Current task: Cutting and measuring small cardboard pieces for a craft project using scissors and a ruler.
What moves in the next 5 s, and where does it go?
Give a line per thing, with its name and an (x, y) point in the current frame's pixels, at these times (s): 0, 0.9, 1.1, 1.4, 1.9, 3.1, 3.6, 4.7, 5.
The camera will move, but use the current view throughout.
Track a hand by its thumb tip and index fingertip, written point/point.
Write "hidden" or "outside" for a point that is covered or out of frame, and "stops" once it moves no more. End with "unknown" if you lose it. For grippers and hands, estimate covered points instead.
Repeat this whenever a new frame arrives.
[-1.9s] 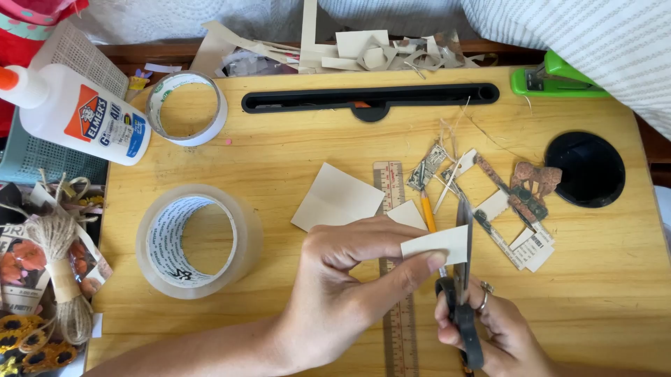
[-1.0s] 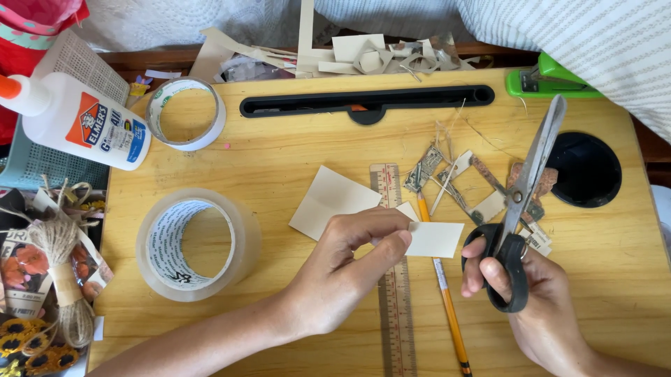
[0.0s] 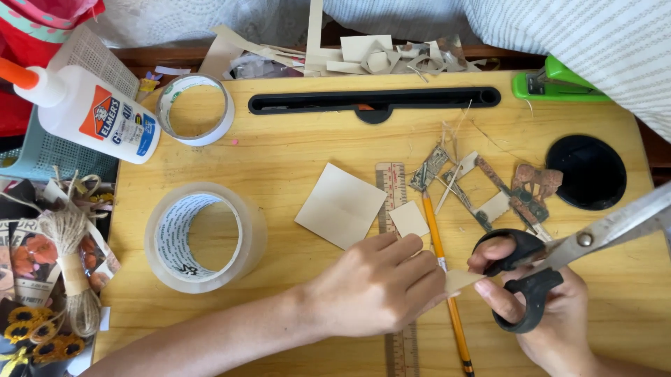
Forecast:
black-handled scissors: (577, 245) (561, 249) (557, 248) (545, 242) (559, 243) (590, 242) (591, 246) (600, 220) (603, 224)
small folded cream card: (460, 281) (449, 292) (449, 292) (444, 292) (447, 311) (467, 285) (456, 278) (479, 267) (480, 270)
mini sunflower bouquet in black cone: (26, 324) (34, 324) (59, 315) (99, 300) (393, 274) (464, 246) (460, 244) (485, 232) (483, 232)
left hand: (460, 288)/(421, 284) (42, 351)/(16, 336) unknown
right hand: (481, 283)/(492, 273) (474, 297)/(484, 279) (474, 297)/(483, 278) (469, 296)/(478, 274) (476, 308)/(484, 282) (490, 287)/(507, 265) (492, 286)/(506, 260) (504, 270)/(514, 249) (503, 272)/(514, 251)

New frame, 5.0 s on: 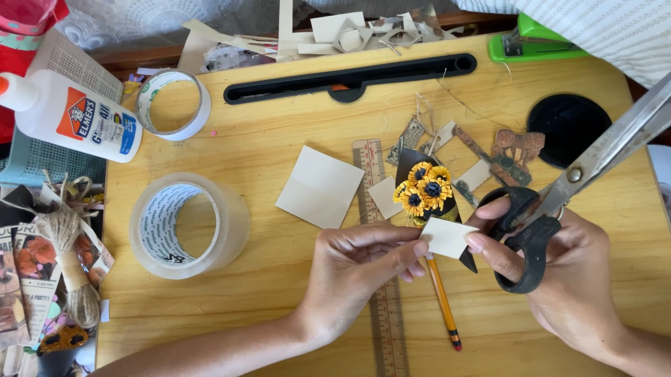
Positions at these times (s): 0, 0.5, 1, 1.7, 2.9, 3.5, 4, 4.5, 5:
black-handled scissors: (569, 180) (566, 185) (560, 182) (558, 181) (566, 177) (586, 180) (475, 255) (483, 253) (483, 250)
small folded cream card: (447, 238) (445, 241) (444, 240) (444, 239) (447, 236) (433, 210) (433, 159) (457, 194) (455, 194)
mini sunflower bouquet in black cone: (427, 194) (424, 197) (423, 196) (422, 196) (421, 196) (402, 171) (372, 105) (398, 139) (396, 142)
left hand: (422, 251)/(428, 235) (420, 249)/(427, 240) (420, 246)/(426, 236) (422, 245)/(431, 240) (432, 244)/(437, 247) (412, 227)/(420, 228) (404, 187)/(410, 209) (427, 223)/(434, 231) (426, 221)/(425, 249)
right hand: (474, 239)/(484, 217) (473, 244)/(482, 220) (471, 242)/(480, 220) (470, 241)/(478, 219) (473, 235)/(481, 213) (492, 246)/(495, 221) (459, 321)/(421, 265) (459, 319)/(426, 260) (456, 315)/(432, 257)

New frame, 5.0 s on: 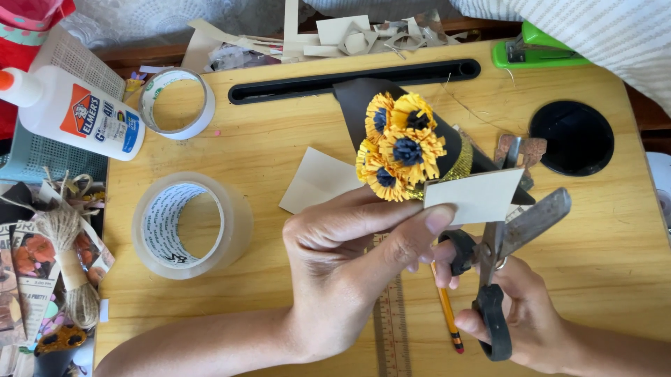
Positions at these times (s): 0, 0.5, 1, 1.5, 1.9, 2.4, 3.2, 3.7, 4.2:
small folded cream card: (472, 197) (476, 203) (473, 203) (477, 206) (483, 215) (481, 216) (469, 212) stops
mini sunflower bouquet in black cone: (413, 145) (421, 152) (419, 153) (423, 158) (429, 170) (427, 168) (417, 161) stops
left hand: (443, 224)/(440, 251) (451, 225)/(442, 267) (444, 226)/(445, 259) (448, 229)/(453, 254) (453, 235)/(447, 273) (451, 238)/(455, 257) (433, 230)/(445, 236) (444, 234)/(447, 263) (439, 232)/(448, 254)
right hand: (463, 317)/(438, 260) (462, 316)/(441, 257) (460, 314)/(442, 258) (462, 315)/(448, 274) stops

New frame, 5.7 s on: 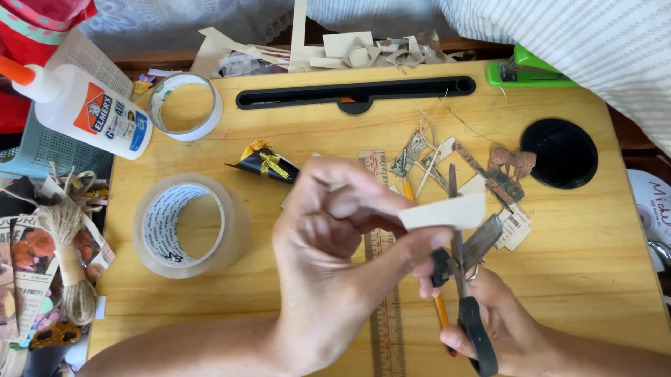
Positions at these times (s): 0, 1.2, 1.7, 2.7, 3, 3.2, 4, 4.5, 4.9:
small folded cream card: (443, 214) (439, 220) (431, 219) (433, 221) (431, 216) (431, 218) (423, 212) stops
left hand: (438, 240)/(388, 211) (435, 238)/(425, 235) (439, 236)/(421, 238) (438, 238)/(423, 237) (444, 240)/(426, 232) (449, 235)/(448, 241) (440, 227)/(435, 240) (441, 226)/(433, 245) (443, 228)/(440, 237)
right hand: (442, 327)/(425, 263) (439, 317)/(432, 290) (432, 320)/(428, 291) (434, 319)/(431, 290) (435, 319)/(428, 290) (434, 320)/(432, 295) (434, 322)/(426, 298) (433, 320)/(427, 296) (431, 316)/(426, 293)

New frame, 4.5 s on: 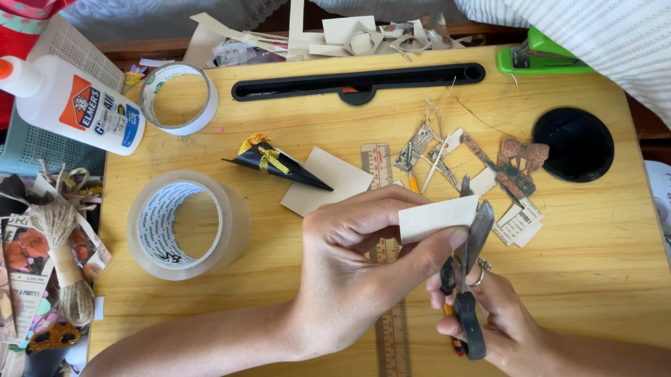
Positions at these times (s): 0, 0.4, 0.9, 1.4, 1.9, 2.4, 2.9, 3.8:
black-handled scissors: (461, 266) (462, 263) (463, 262) (462, 260) (460, 257) (460, 255) (459, 250) (489, 189)
small folded cream card: (437, 218) (441, 216) (445, 214) (442, 214) (440, 214) (438, 213) (436, 210) (412, 170)
left hand: (456, 233)/(448, 254) (459, 235)/(456, 245) (450, 227)/(452, 226) (448, 223)/(450, 227) (448, 225)/(448, 229) (446, 223)/(448, 226) (445, 221)/(446, 221) (395, 158)/(396, 187)
right hand: (441, 323)/(434, 297) (439, 318)/(434, 293) (438, 315)/(437, 296) (436, 311)/(440, 298) (435, 307)/(444, 301) (434, 304)/(438, 299) (433, 298)/(435, 291) (474, 248)/(439, 230)

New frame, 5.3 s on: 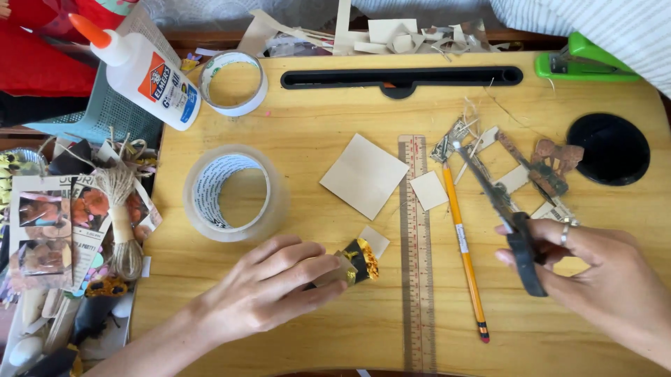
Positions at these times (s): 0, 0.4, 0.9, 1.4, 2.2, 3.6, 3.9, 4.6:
black-handled scissors: (503, 209) (554, 218) (530, 215) (577, 211) (571, 213) (539, 237) stops
mini sunflower bouquet in black cone: (346, 266) (327, 248) (316, 225) (78, 281) (48, 277) stops
mini three-sunflower bouquet in black cone: (100, 304) (100, 304) (100, 304) (96, 306) (91, 311) (343, 234) (407, 302) (395, 281)
left hand: (333, 284)/(340, 280) (291, 273)/(294, 239) (317, 256)/(321, 221) (105, 314)/(91, 272) (115, 321)/(84, 285) (398, 265)/(387, 244) (452, 353)/(456, 304) (437, 316)/(435, 273)
right hand: (506, 269)/(502, 239) (557, 266)/(557, 236) (542, 263)/(547, 238) (577, 250)/(582, 233) (577, 256)/(583, 237) (529, 277)/(537, 237) (405, 291)/(405, 271) (444, 257)/(440, 234)

